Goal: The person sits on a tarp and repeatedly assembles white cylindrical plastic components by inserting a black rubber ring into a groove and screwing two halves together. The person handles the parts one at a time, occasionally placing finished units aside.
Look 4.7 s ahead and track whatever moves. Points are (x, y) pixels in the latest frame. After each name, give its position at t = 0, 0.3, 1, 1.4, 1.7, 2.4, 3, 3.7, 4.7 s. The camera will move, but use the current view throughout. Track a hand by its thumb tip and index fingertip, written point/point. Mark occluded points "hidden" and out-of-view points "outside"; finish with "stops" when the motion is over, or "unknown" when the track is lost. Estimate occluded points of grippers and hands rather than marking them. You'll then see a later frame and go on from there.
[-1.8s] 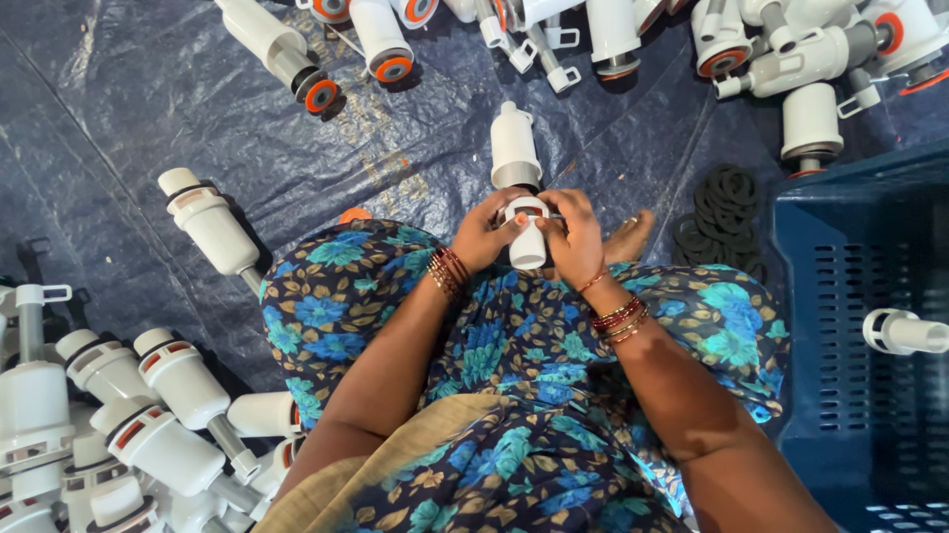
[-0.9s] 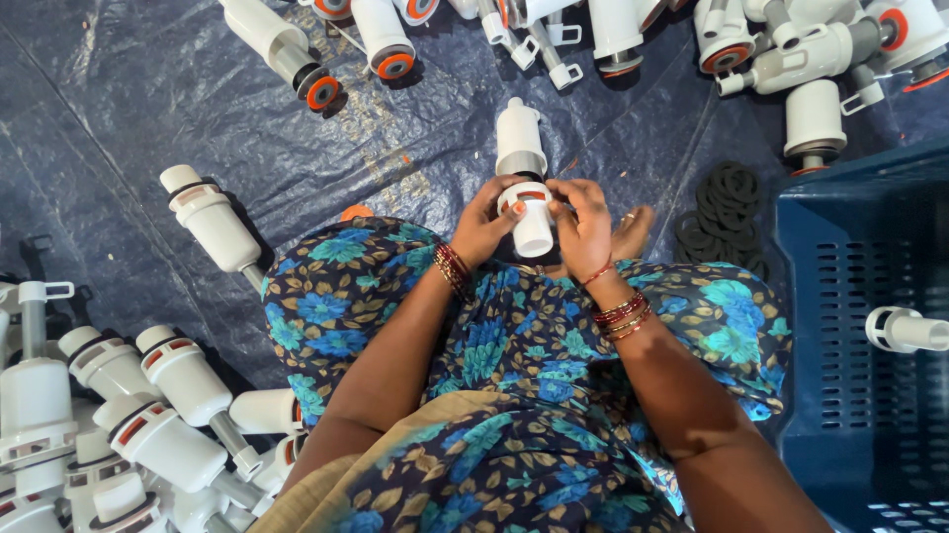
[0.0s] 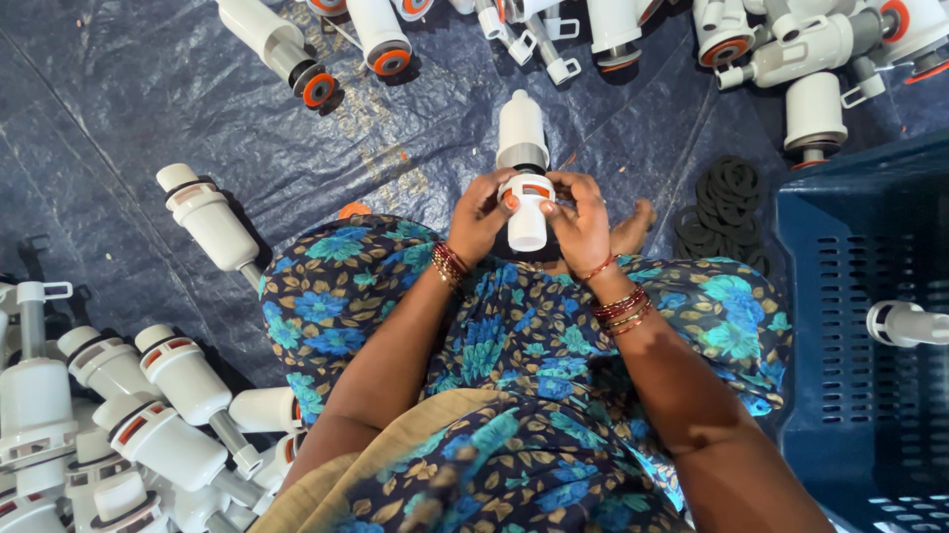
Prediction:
white valve body with grey stem and orange seal: (520, 130) (523, 140) (519, 136) (518, 154) (529, 162) (534, 134) (530, 135) (527, 140) (533, 157)
white slotted outlet cap: (526, 210) (530, 223) (529, 215) (526, 246) (526, 256) (530, 209) (524, 204) (530, 223) (526, 240)
left hand: (515, 201)/(515, 177) (529, 223)/(527, 190) (522, 207)/(518, 181) (521, 231)/(527, 213) (516, 241)/(526, 226) (516, 203)/(517, 173) (537, 246)/(508, 169) (531, 242)/(524, 190) (523, 229)/(523, 201)
right hand: (545, 205)/(548, 180) (539, 214)/(543, 191) (546, 206)/(551, 184) (521, 234)/(535, 210) (520, 246)/(537, 224) (552, 202)/(557, 185) (549, 209)/(554, 185) (535, 217)/(544, 192) (526, 227)/(539, 204)

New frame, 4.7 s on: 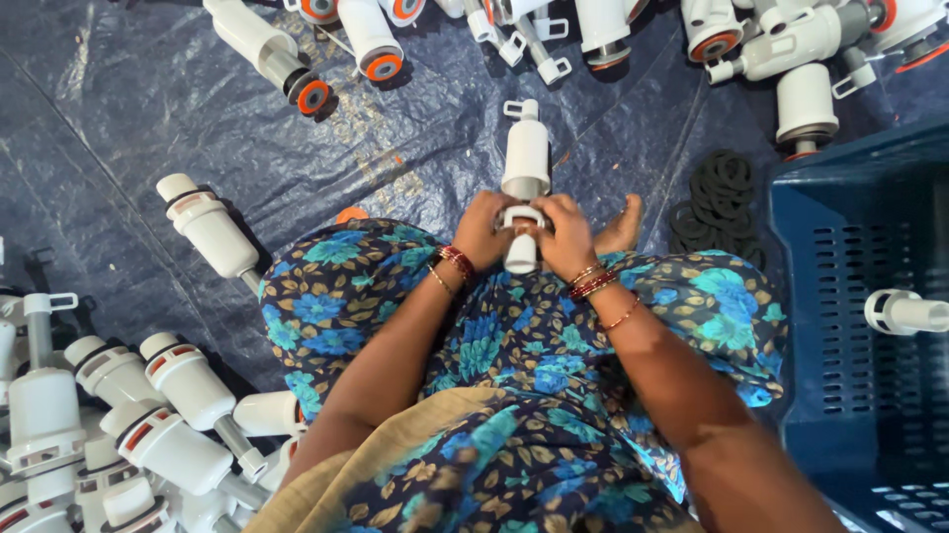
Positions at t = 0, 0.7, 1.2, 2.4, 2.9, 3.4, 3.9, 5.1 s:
white valve body with grey stem and orange seal: (526, 155) (525, 137) (531, 189) (513, 197) (506, 199) (514, 208) (528, 245) (516, 243)
white slotted outlet cap: (522, 238) (516, 198) (442, 185) (439, 159) (445, 159) (459, 166) (490, 194) (487, 193)
left hand: (519, 227)/(518, 200) (530, 240)/(502, 165) (385, 170)/(461, 150) (474, 166)/(473, 130) (477, 157)/(466, 136) (485, 158)/(469, 142) (523, 213)/(509, 164) (507, 214)/(505, 160)
right hand: (522, 225)/(534, 202) (537, 196)/(542, 173) (533, 222)/(549, 145) (497, 237)/(492, 163) (484, 240)/(496, 150) (492, 242)/(491, 167) (510, 280)/(474, 209) (489, 282)/(471, 194)

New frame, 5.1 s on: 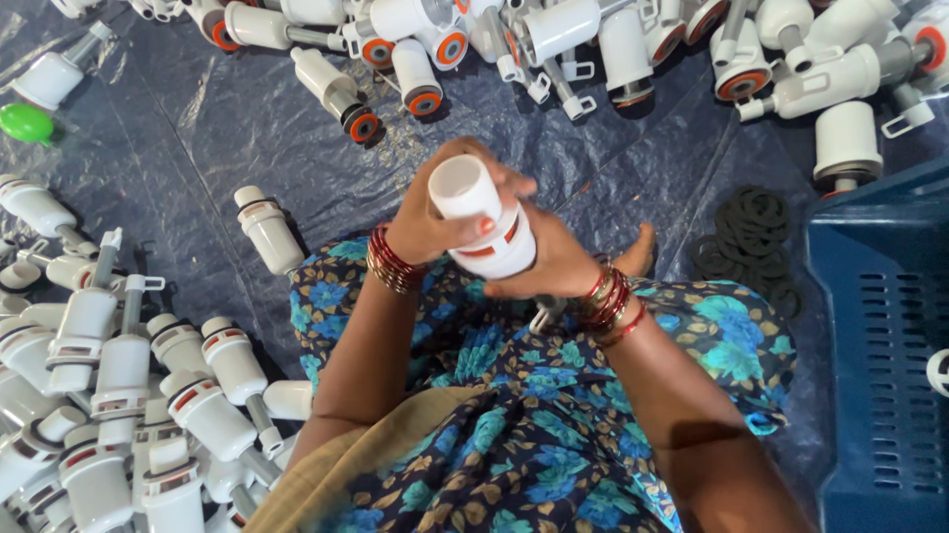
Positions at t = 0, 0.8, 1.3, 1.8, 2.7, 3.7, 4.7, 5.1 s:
white valve body with grey stem and orange seal: (509, 256) (532, 228) (538, 249) (523, 265) (542, 213) (537, 230) (512, 219) (510, 220)
white slotted outlet cap: (473, 203) (484, 189) (501, 200) (494, 204) (504, 173) (494, 194) (506, 204) (505, 209)
left hand: (488, 222)/(494, 176) (515, 192)/(494, 162) (529, 220)/(523, 181) (512, 228)/(512, 196) (530, 169)/(513, 145) (521, 195)/(508, 170) (531, 221)/(505, 180) (530, 225)/(506, 185)
right hand: (488, 295)/(480, 212) (499, 241)/(517, 185) (516, 289)/(507, 195) (506, 296)/(492, 221) (510, 222)/(542, 165) (501, 237)/(530, 183) (730, 195)/(756, 194) (764, 193)/(786, 184)

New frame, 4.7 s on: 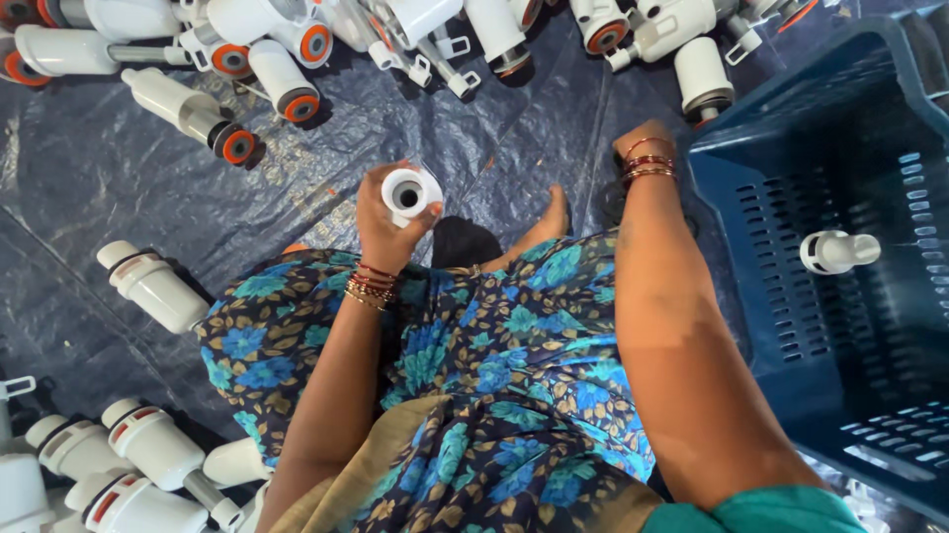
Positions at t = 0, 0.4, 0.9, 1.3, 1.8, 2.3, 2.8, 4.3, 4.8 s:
white valve body with grey stem and orange seal: (420, 207) (418, 208) (430, 194) (439, 199) (434, 202) (431, 199) (426, 197) (418, 189) (417, 181)
white slotted outlet cap: (409, 194) (410, 198) (419, 177) (430, 171) (425, 177) (426, 162) (414, 160) (344, 183) (350, 178)
black rubber ring: hidden hidden (470, 154) (425, 167) (427, 185) (428, 173) (416, 171) (361, 183) (371, 175)
left hand: (439, 205)/(402, 169) (439, 210)/(405, 174) (416, 194)/(412, 157) (418, 172)/(417, 151) (405, 182)/(410, 150) (410, 179)/(404, 142) (404, 174)/(386, 128) (347, 153)/(346, 153) (348, 143)/(344, 143)
right hand: (615, 140)/(635, 134) (641, 131)/(658, 120) (489, 149)/(476, 136) (453, 159)/(438, 145) (450, 167)/(432, 147) (430, 178)/(429, 129) (425, 179)/(415, 136) (412, 216)/(400, 147) (409, 204)/(406, 141)

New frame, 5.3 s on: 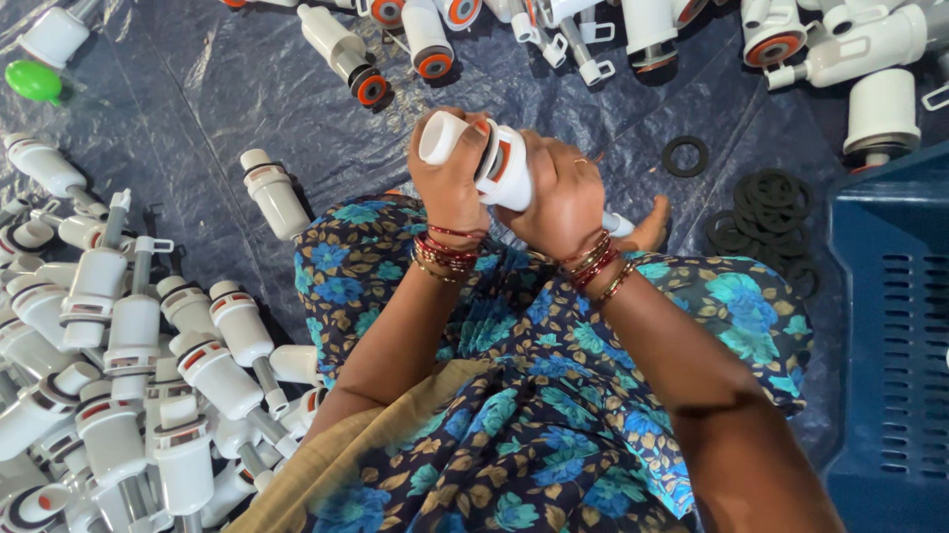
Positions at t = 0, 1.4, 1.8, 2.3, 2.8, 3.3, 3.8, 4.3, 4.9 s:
white valve body with grey stem and orange seal: hidden hidden (515, 36) (481, 165) (510, 169) (523, 171) (536, 160) (538, 164) (550, 156)
white slotted outlet cap: outside outside outside outside (943, 354) (517, 176) (530, 183) (528, 187) (533, 204)
left hand: (475, 128)/(457, 114) (551, 45)/outside (548, 89)/(529, 30) (431, 157)/(434, 158) (493, 178)/(493, 162) (512, 195)/(522, 162) (516, 190)/(535, 164) (523, 193)/(533, 173) (522, 192)/(540, 178)
right hand: (499, 192)/(525, 131) (683, 98)/(700, 82) (632, 111)/(647, 95) (923, 185)/outside (934, 344)/outside (534, 198)/(548, 152) (542, 211)/(553, 171) (537, 217)/(542, 177) (557, 195)/(562, 175)

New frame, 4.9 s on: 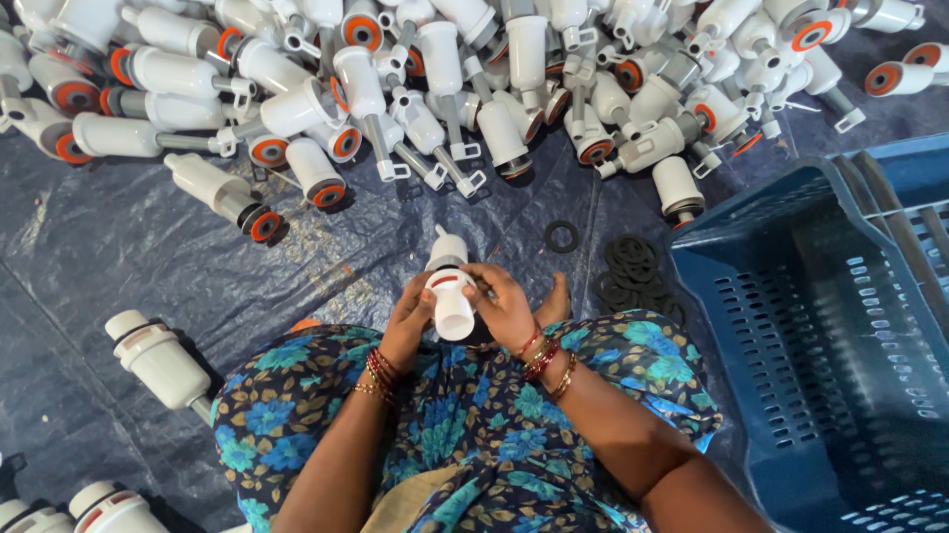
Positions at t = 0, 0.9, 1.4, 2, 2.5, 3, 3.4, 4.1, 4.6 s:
white slotted outlet cap: (452, 303) (449, 308) (448, 308) (450, 310) (454, 315) (454, 323) (454, 307) stops
left hand: (430, 291)/(442, 275) (433, 288)/(438, 272) (438, 292)/(435, 274) (440, 294)/(439, 276) (446, 300)/(440, 282) (444, 304)/(443, 288) (449, 302)/(437, 270) (462, 336)/(445, 280) (459, 323)/(444, 283)
right hand: (464, 288)/(462, 269) (458, 295)/(463, 275) (459, 292)/(462, 276) (458, 294)/(460, 275) (452, 300)/(456, 279) (453, 301)/(454, 286) (464, 285)/(465, 271) (453, 302)/(459, 284) (450, 304)/(457, 286)

